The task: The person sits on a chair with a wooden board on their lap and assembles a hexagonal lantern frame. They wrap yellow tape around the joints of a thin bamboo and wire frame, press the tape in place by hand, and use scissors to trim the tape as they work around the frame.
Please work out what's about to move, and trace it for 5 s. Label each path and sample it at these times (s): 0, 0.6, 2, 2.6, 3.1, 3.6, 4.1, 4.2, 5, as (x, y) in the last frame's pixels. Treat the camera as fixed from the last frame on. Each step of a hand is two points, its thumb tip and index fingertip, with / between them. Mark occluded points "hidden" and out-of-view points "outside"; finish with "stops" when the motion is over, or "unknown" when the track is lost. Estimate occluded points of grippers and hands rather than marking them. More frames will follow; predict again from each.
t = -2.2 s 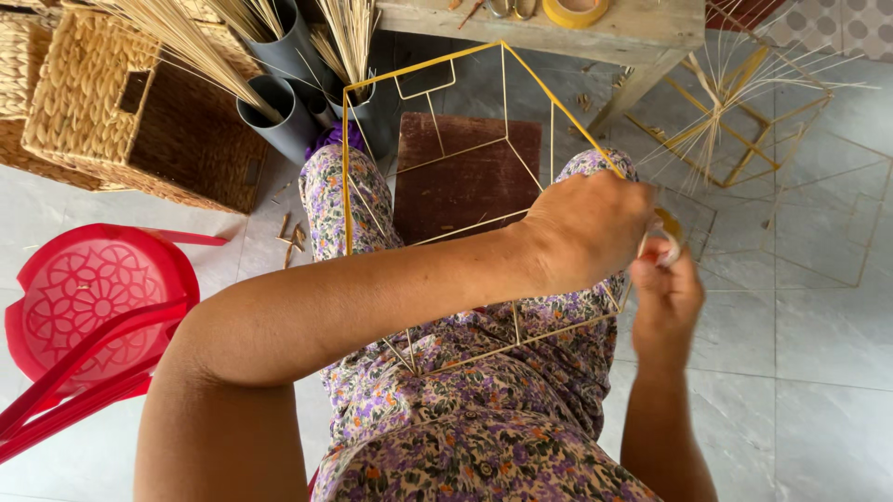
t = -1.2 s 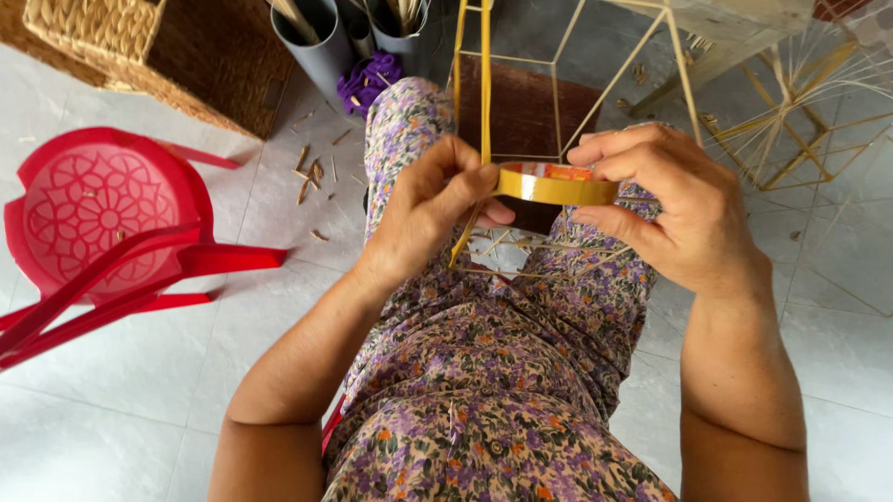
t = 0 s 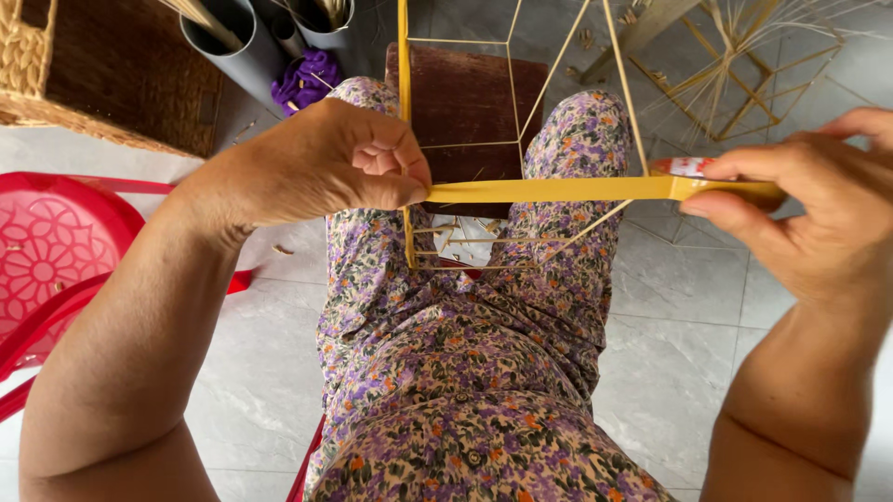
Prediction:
bamboo lantern frame: (516, 112) (519, 119) (517, 111) (530, 137) (507, 152) (484, 169) (469, 170) (471, 169) (507, 177)
yellow tape roll: (714, 181) (679, 172) (643, 188) (525, 166) (423, 227) (430, 188) (416, 211) (467, 213) (763, 252)
left hand: (420, 199)/(425, 189) (421, 199)/(428, 182) (636, 208)/(630, 178) (446, 166)/(456, 227) (357, 230)/(387, 270) (359, 201)/(362, 193) (374, 210)/(378, 209) (376, 214)/(376, 212) (379, 227)/(369, 220)
right hand: (697, 199)/(731, 168) (656, 194)/(658, 166) (622, 228)/(642, 196) (538, 212)/(562, 187) (451, 259)/(447, 228) (438, 203)/(444, 165) (418, 239)/(410, 184) (457, 243)/(452, 190) (743, 267)/(767, 249)

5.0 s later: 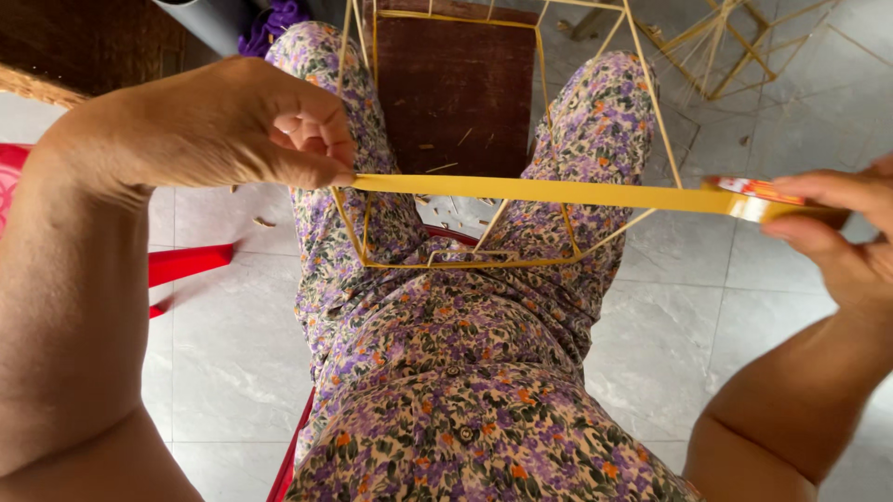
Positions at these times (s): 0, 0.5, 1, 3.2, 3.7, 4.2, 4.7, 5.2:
bamboo lantern frame: (495, 119) (500, 122) (498, 124) (507, 113) (506, 111) (506, 106) (498, 115) (490, 100)
yellow tape roll: (772, 201) (733, 191) (689, 174) (677, 179) (677, 178) (673, 174) (671, 186) (648, 179)
left hand: (351, 179)/(340, 173) (338, 181)/(345, 162) (434, 196)/(448, 150) unknown
right hand: (750, 218)/(777, 197) (710, 202)/(737, 176) (644, 204)/(665, 179) (650, 184)/(670, 177) (652, 185)/(671, 176) (654, 184)/(671, 176) (658, 197)/(680, 179) (679, 189)/(676, 180)

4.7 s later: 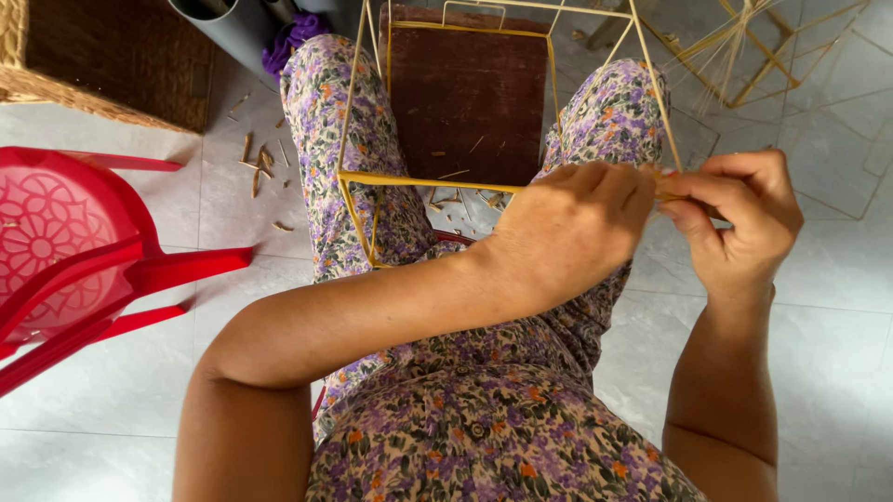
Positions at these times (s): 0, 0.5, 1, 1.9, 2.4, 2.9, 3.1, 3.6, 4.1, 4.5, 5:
bamboo lantern frame: (502, 119) (494, 104) (504, 78) (513, 65) (526, 51) (522, 45) (523, 45) (524, 73) (525, 61) (514, 57) (513, 68)
yellow tape roll: (677, 188) (652, 181) (627, 207) (378, 101) (524, 101) (767, 124) (862, 130) (826, 100) (785, 87) (763, 89) (763, 89)
left hand: (624, 214)/(635, 189) (669, 233)/(679, 204) (580, 268)/(496, 231) (311, 81)/(317, 57) (327, 82)/(324, 71) (310, 77)/(305, 73) (304, 68)/(298, 63) (301, 70)/(293, 70) (294, 65)/(296, 70) (300, 71)/(308, 62) (483, 85)/(466, 72)
right hand: (663, 199)/(687, 181) (683, 190)/(683, 183) (635, 192)/(652, 160) (395, 148)/(420, 110) (550, 161)/(537, 92) (764, 142)/(750, 107) (837, 150)/(837, 124) (820, 115)/(828, 94) (781, 90)/(778, 74) (743, 112)/(743, 91) (747, 117)/(746, 100)

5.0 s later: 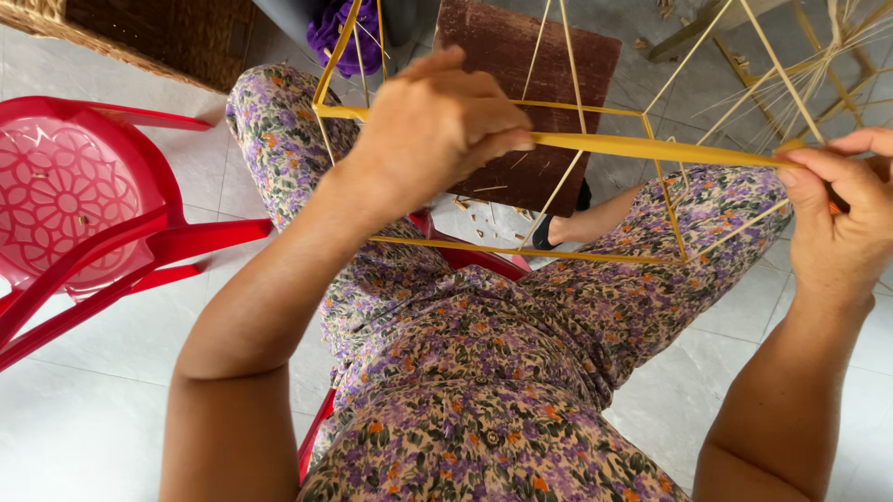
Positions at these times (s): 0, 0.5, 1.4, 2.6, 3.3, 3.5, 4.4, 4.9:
bamboo lantern frame: (558, 112) (560, 109) (553, 112) (602, 159) (521, 186) (509, 200) (515, 228) (525, 228)
yellow tape roll: (816, 165) (814, 168) (799, 168) (844, 339) (505, 310) (482, 315) (713, 360) (786, 348)
left hand: (527, 143)/(511, 127) (547, 130)/(507, 123) (632, 158)/(655, 129) (754, 363)/(755, 345) (416, 277)/(453, 246) (412, 338)/(436, 300) (406, 328)/(401, 308) (393, 316)/(383, 312)
right hand: (794, 190)/(796, 172) (793, 185)/(795, 173) (772, 165)/(781, 159) (853, 326)/(850, 294) (517, 324)/(553, 316) (496, 323)/(529, 318) (706, 458)/(716, 392) (741, 372)/(795, 369)

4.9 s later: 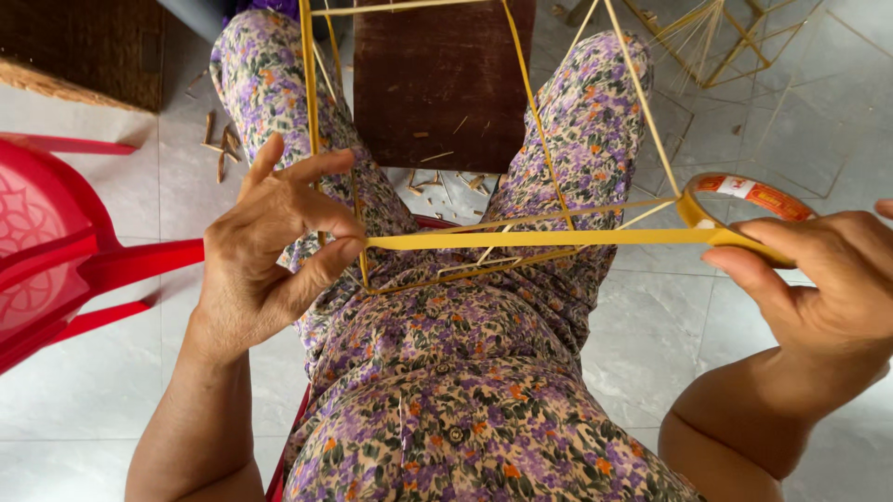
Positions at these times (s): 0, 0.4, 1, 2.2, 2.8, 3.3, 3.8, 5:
bamboo lantern frame: (481, 125) (485, 131) (480, 129) (474, 79) (468, 64) (452, 81) (461, 134) (483, 33)
yellow tape roll: (748, 218) (714, 201) (680, 179) (653, 172) (677, 181) (671, 190) (615, 238) (351, 42)
left hand: (360, 244)/(348, 243) (354, 231)/(350, 233) (367, 223)/(387, 216) (576, 200)/(551, 189) (626, 184)/(630, 168) (636, 213)/(631, 185) (579, 316)/(482, 276) (280, 71)/(285, 39)
right hand: (712, 253)/(760, 235) (691, 214)/(719, 196) (646, 186)/(639, 178) (624, 174)/(647, 170) (655, 183)/(681, 147) (654, 170)/(665, 167) (578, 192)/(578, 141) (396, 141)/(400, 87)

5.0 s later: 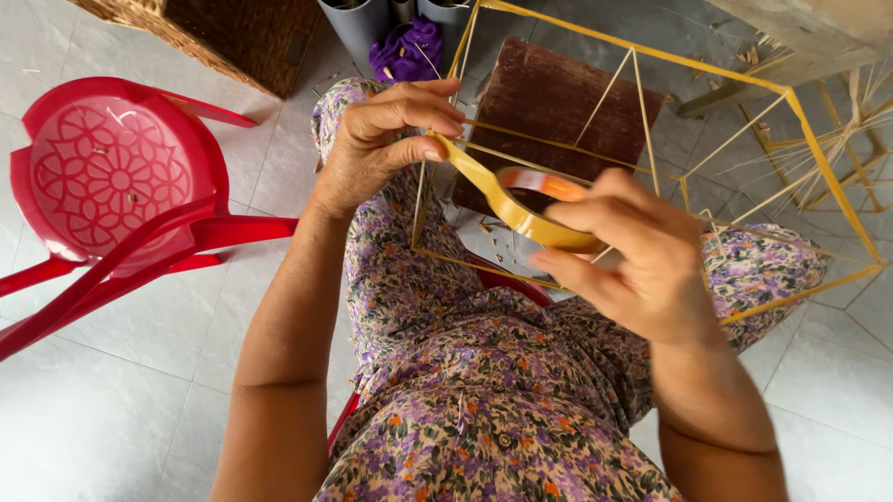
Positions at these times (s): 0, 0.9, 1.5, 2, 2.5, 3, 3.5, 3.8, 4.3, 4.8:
bamboo lantern frame: (628, 174) (631, 174) (627, 175) (630, 168) (636, 164) (622, 163) (621, 164) (624, 163) (637, 171) (598, 168)
yellow tape roll: (553, 209) outside outside (887, 244) (826, 229) (826, 229) (826, 229) (826, 229) (826, 229) (769, 223)
left hand: (444, 157)/(454, 130) (435, 142)/(427, 142) (431, 131)/(422, 142) (420, 131)/(417, 143) (454, 138)/(459, 141) (618, 181)/(602, 188) (574, 186)/(543, 182) (482, 170)/(448, 167) (634, 200)/(668, 141) (647, 208)/(665, 197)
right hand: (533, 253)/(552, 213) outside (886, 275)/outside (869, 249)/(871, 232) (698, 199)/(693, 187) (677, 197)/(679, 183) (635, 195)/(635, 196) (637, 193)/(639, 195) (692, 195)/(719, 149) (816, 262)/(824, 235)

